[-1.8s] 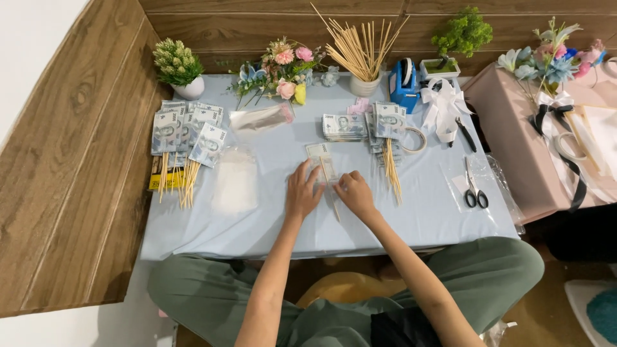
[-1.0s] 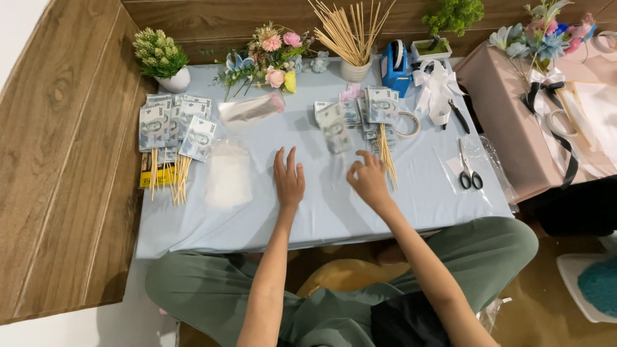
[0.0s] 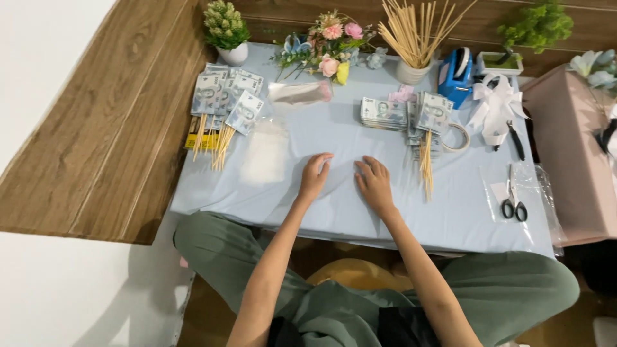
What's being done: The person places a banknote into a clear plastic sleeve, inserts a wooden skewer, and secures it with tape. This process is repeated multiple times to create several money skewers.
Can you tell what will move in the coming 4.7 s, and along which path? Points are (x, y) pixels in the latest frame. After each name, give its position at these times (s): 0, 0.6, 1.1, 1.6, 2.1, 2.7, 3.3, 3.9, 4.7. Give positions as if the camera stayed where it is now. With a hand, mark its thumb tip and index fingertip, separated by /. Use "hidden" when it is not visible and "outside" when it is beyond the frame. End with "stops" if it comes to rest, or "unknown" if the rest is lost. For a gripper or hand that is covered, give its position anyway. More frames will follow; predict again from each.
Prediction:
clear plastic sleeve: hidden hidden hidden (265, 148) (267, 143) (301, 89) (330, 174) (345, 174) (345, 168)
left hand: (328, 162)/(333, 155) (267, 173)/(268, 159) (263, 166)/(263, 153) (261, 162)/(257, 145) (267, 155)/(269, 149) (272, 157)/(271, 143) (273, 154)/(279, 144) (322, 183)/(339, 173) (329, 187)/(328, 166)
right hand: (356, 174)/(356, 162) (354, 175)/(353, 163) (318, 163)/(314, 144) (274, 161)/(277, 159) (279, 136)/(277, 136) (319, 83)/(317, 80) (341, 188)/(339, 185) (358, 186)/(359, 170) (361, 157)/(360, 153)

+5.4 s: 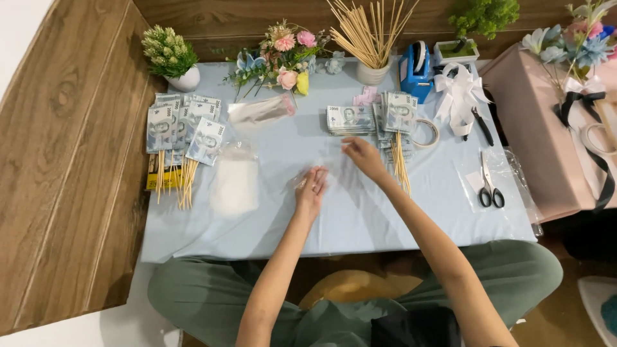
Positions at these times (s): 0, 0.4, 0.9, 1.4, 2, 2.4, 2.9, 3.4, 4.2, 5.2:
clear plastic sleeve: (313, 173) (299, 172) (294, 175) (299, 177) (293, 178) stops
2000 banknote: (349, 118) (349, 118) (346, 117) (357, 170) (356, 175) (353, 178) (358, 172) (350, 182) (358, 174) (350, 181)
right hand: (344, 147)/(342, 141) (360, 119)/(359, 104) (365, 112)/(365, 108) (375, 174)/(377, 173) (375, 178)/(376, 174) (372, 178)/(373, 174) (378, 177)/(378, 173) (371, 179)/(369, 176) (377, 177)/(377, 171) (371, 179)/(369, 174)

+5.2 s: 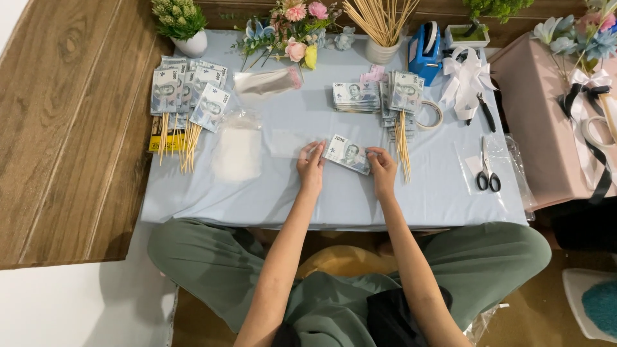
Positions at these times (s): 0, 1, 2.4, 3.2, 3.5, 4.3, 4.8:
clear plastic sleeve: (292, 145) (299, 148) (300, 146) (305, 145) (308, 145) stops
2000 banknote: (348, 154) (345, 157) (341, 155) (334, 153) (337, 155) (323, 149) (322, 149)
left hand: (321, 144)/(316, 142) (325, 147)/(317, 141) (326, 148)/(315, 141) (326, 146)/(313, 141) (321, 146)/(313, 142) (333, 146)/(321, 142) (333, 141)/(321, 143)
right hand: (370, 154)/(368, 149) (364, 154)/(362, 149) (363, 154)/(359, 151) (353, 160)/(352, 155) (356, 160)/(353, 155) (342, 157)/(341, 152) (341, 156)/(340, 155)

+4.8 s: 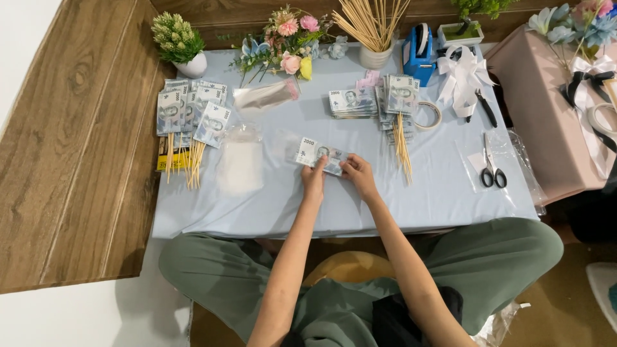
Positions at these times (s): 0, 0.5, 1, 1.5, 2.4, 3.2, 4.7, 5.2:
left hand: (330, 148)/(320, 150) (330, 150)/(319, 150) (334, 151)/(321, 149) (326, 153)/(323, 153) (340, 151)/(335, 163) (324, 155)/(319, 152) stops

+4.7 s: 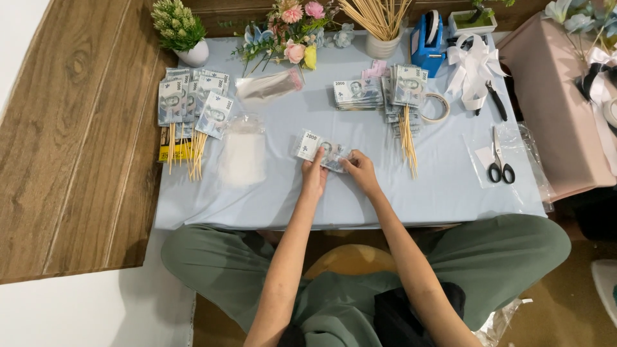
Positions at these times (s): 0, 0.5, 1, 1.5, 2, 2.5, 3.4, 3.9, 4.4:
clear plastic sleeve: (316, 149) (317, 151) (317, 151) (317, 151) (313, 150) (331, 137) (334, 151) stops
2000 banknote: (323, 151) (322, 153) (321, 153) (320, 152) (316, 150) (331, 137) (334, 149) stops
left hand: (324, 143)/(319, 140) (328, 144)/(320, 141) (328, 146)/(317, 140) (329, 146)/(317, 141) (323, 143)/(311, 139) (320, 153)/(300, 131) (330, 175)/(328, 171) (326, 172)/(325, 170) (321, 170)/(317, 146)
right hand: (340, 159)/(347, 164) (340, 159)/(343, 163) (339, 159)/(341, 164) (345, 153)/(341, 161) (340, 157)/(339, 157) (355, 136)/(355, 135) (343, 171)/(345, 168) (345, 168)/(350, 168) (344, 168)/(352, 158)

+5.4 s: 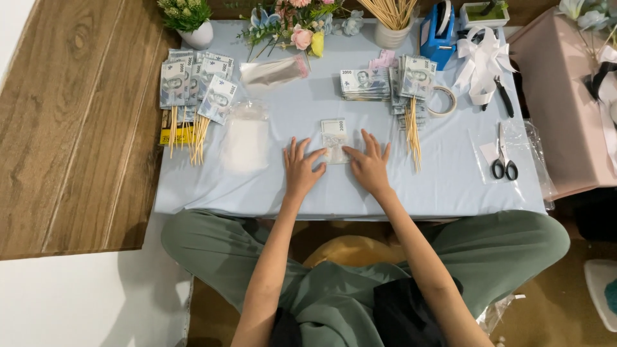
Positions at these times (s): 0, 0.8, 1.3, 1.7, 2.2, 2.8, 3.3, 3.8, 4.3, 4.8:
clear plastic sleeve: (335, 143) (328, 133) (323, 125) stops
2000 banknote: (335, 141) (327, 131) (321, 124) stops
wooden skewer: hidden hidden hidden hidden hidden outside (351, 118) (327, 142) stops
left hand: (324, 164)/(325, 151) (326, 153)/(329, 140) (325, 148)/(324, 133) (323, 146)/(323, 132) (323, 146)/(322, 132) (324, 148)/(323, 133) (321, 148)/(324, 135) (321, 148)/(322, 135) (320, 150)/(324, 133) (320, 149)/(328, 136)
right hand: (353, 159)/(343, 149) (371, 135)/(366, 121) (367, 28)/(370, 5) (369, 20)/(367, 3) (370, 14)/(368, 3) outside (349, 90)/(343, 84) (332, 159)/(329, 149) (337, 158)/(332, 149) (338, 159)/(333, 151)

